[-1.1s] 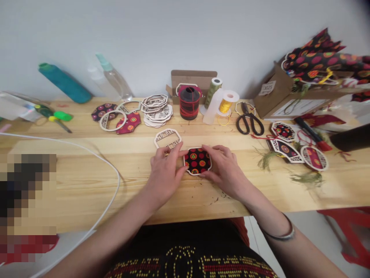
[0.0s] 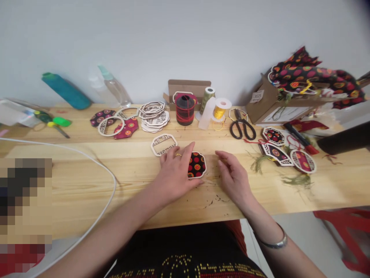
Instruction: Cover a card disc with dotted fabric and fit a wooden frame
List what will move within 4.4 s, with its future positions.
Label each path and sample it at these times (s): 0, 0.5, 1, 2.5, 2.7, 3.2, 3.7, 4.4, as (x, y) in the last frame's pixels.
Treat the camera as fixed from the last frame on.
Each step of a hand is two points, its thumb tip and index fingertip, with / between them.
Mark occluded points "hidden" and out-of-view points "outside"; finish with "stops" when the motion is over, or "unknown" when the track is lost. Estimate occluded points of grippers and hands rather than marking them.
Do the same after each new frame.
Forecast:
dotted fabric disc with wooden frame: (194, 165) (196, 165) (201, 160) (192, 167) (192, 167) (190, 166) (186, 163) (186, 163)
translucent white glue bottle: (206, 114) (206, 114) (206, 114) (206, 114) (206, 114) (206, 114) (207, 113) (190, 175)
left hand: (201, 177)/(193, 144) (201, 175)/(196, 142) (209, 168)/(192, 138) (183, 166)/(185, 158) (180, 167)/(184, 157) (177, 163)/(178, 156) (178, 168)/(181, 157) (198, 185)/(199, 170)
right hand: (221, 162)/(216, 153) (219, 162)/(213, 154) (219, 161)/(214, 151) (205, 160)/(201, 160) (205, 158)/(203, 156) (215, 146)/(213, 145) (199, 120)/(204, 115) (194, 187)/(193, 166)

